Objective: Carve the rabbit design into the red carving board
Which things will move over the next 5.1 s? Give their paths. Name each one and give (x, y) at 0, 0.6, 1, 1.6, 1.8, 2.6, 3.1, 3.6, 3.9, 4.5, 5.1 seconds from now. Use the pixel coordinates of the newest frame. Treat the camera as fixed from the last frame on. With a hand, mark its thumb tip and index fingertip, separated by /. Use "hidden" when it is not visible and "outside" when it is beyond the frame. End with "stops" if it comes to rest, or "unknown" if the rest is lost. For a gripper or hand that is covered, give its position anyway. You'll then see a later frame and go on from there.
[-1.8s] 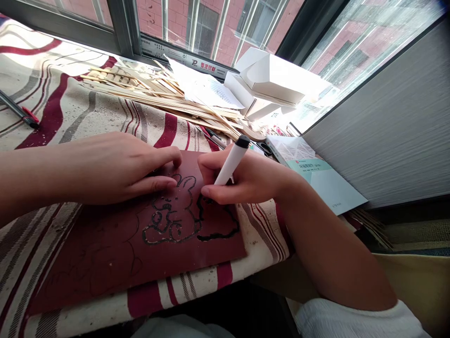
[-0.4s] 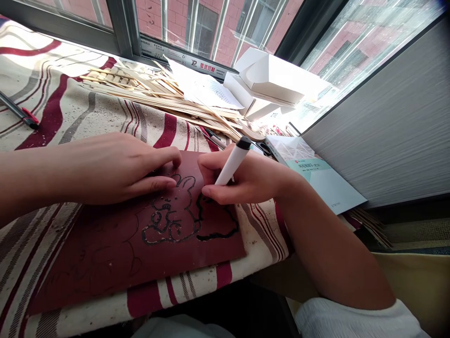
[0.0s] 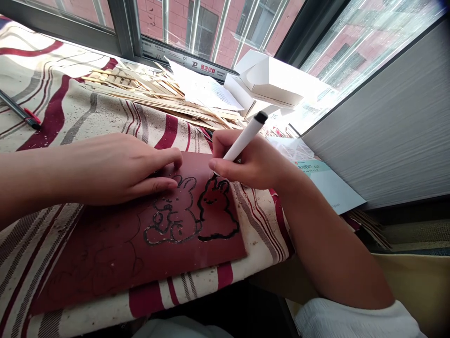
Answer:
white marker with black end: (241, 143) (232, 146) (233, 150) (244, 142) (256, 142) (228, 143) hidden (161, 204) (149, 241) (210, 155) (195, 163)
white marker cap: hidden hidden hidden hidden hidden (162, 166) hidden hidden hidden (135, 132) (151, 151)
left hand: (175, 176)/(165, 176) (173, 177)/(164, 176) (173, 178)/(164, 177) (167, 172)/(174, 166) unknown
right hand: (213, 164)/(228, 164) (211, 169)/(226, 168) (213, 174)/(230, 171) (218, 163)/(235, 163) (206, 161)/(220, 149) (165, 172)/(186, 161) unknown

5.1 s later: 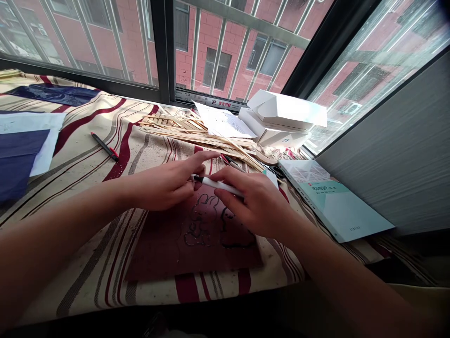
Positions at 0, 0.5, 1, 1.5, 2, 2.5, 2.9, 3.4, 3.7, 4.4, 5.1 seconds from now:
white marker with black end: (221, 186) (224, 187) (223, 189) (220, 176) (187, 153) (185, 157) (183, 160) stops
white marker cap: (193, 177) (201, 175) (206, 181) (194, 169) (174, 151) (168, 156) (164, 160) stops
small beige eraser: hidden hidden hidden hidden (258, 192) (237, 191) (232, 193) (234, 194) stops
left hand: (191, 185)/(218, 158) (194, 185)/(229, 146) (198, 190)/(237, 151) (201, 173)/(218, 156) (175, 148)/(180, 147) (198, 172)/(206, 169) (206, 189)/(213, 181) (206, 188)/(214, 181) (206, 188)/(214, 182) (204, 189)/(214, 183) (202, 191)/(215, 181)
right hand: (219, 191)/(209, 184) (219, 188)/(219, 191) (217, 190)/(224, 193) (241, 176)/(237, 181) (255, 196)/(251, 192) (237, 194)/(230, 192) (237, 194)/(234, 197) (237, 194)/(235, 198) (238, 194)/(236, 199) (237, 194)/(234, 199) (235, 195)/(231, 197)

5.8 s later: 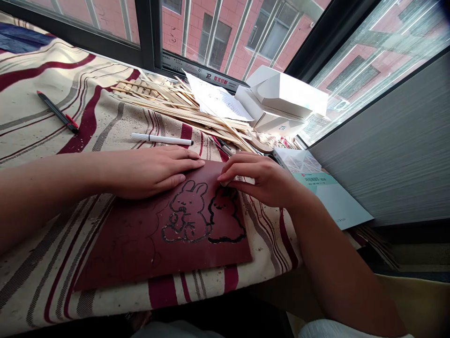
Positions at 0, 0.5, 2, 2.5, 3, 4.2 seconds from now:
small beige eraser: (223, 182) (219, 182) (238, 198) (238, 195) (237, 197) (237, 201)
left hand: (187, 177)/(200, 166) (185, 181)/(202, 168) (189, 190)/(202, 170) stops
right hand: (224, 182)/(219, 185) (224, 183)/(218, 184) (243, 201)/(236, 199) stops

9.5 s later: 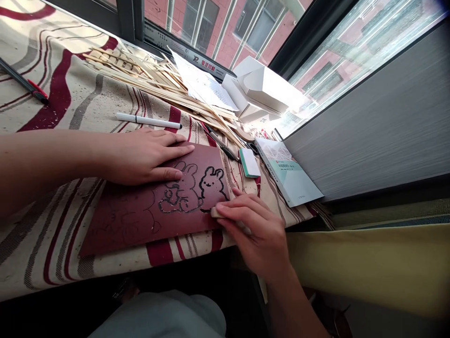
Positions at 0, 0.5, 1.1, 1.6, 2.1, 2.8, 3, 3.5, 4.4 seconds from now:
small beige eraser: (216, 212) (207, 209) (205, 209) (201, 210) (226, 204) (223, 207) (222, 207) (220, 208) (230, 204)
right hand: (221, 212)/(212, 214) (217, 211)/(209, 211) (220, 213)/(211, 210) (219, 209)/(213, 207) (219, 208)/(216, 206) (224, 212)/(223, 210) (221, 213)/(218, 211) (229, 207)/(223, 206) (235, 210)/(231, 204)

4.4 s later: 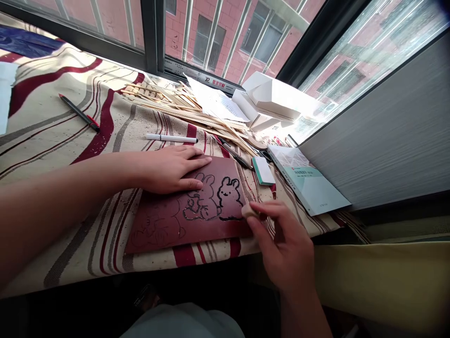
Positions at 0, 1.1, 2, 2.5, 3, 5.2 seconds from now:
red carving board: (189, 202) (206, 191) (206, 191) stops
small beige eraser: (247, 210) (257, 205) (221, 155) (221, 155) (221, 155) hidden
black pen-style carving knife: (241, 161) (241, 161) (240, 154) (237, 151) (241, 155) (233, 148)
left hand: (203, 183)/(209, 158) (186, 144)/(183, 140) (183, 147)/(175, 151) (193, 168)/(197, 166) (193, 170)/(195, 168) (195, 169)/(199, 165)
right hand: (253, 216)/(248, 210) (261, 207)/(256, 200) (236, 148)/(233, 148) (242, 158)/(240, 152) (240, 150)/(243, 150) (191, 172)/(204, 186)

